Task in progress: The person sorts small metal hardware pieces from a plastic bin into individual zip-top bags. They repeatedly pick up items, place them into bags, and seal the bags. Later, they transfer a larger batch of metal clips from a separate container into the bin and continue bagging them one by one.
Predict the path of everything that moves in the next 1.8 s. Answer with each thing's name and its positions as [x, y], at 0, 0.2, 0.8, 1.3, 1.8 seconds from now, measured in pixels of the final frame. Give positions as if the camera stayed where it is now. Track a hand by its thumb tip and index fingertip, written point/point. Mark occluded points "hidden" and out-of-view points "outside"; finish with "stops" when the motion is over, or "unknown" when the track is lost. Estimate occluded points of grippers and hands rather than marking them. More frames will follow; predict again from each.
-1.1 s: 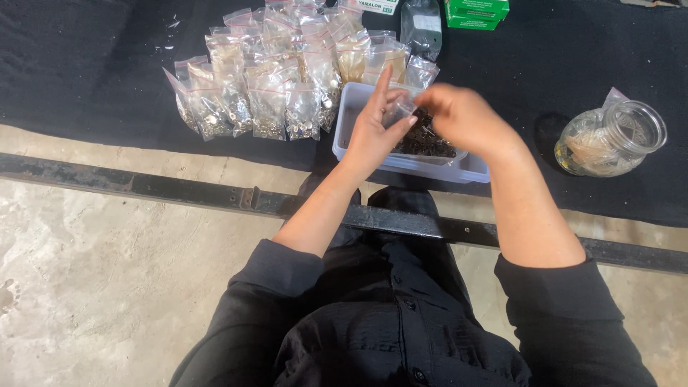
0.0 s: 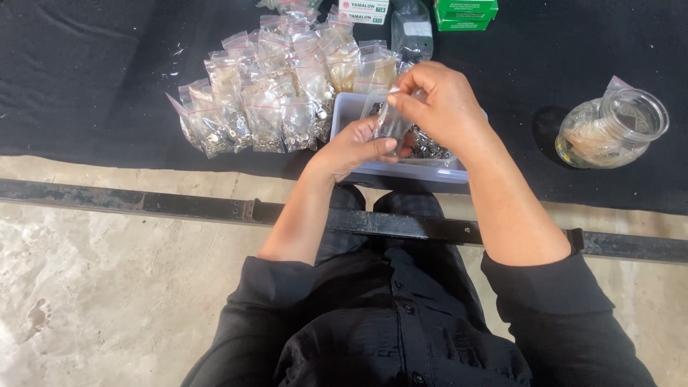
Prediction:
small clear zip-top bag with metal pieces: [392, 124] [385, 117] [381, 124] [387, 117] [528, 63]
left hand: [401, 142]/[405, 128] [397, 137]/[402, 124] [395, 140]/[405, 123] [393, 135]/[398, 125] [329, 172]/[315, 135]
right hand: [395, 97]/[401, 98] [397, 96]/[402, 79] [385, 112]/[384, 111] [391, 108]/[389, 103] [534, 61]/[533, 59]

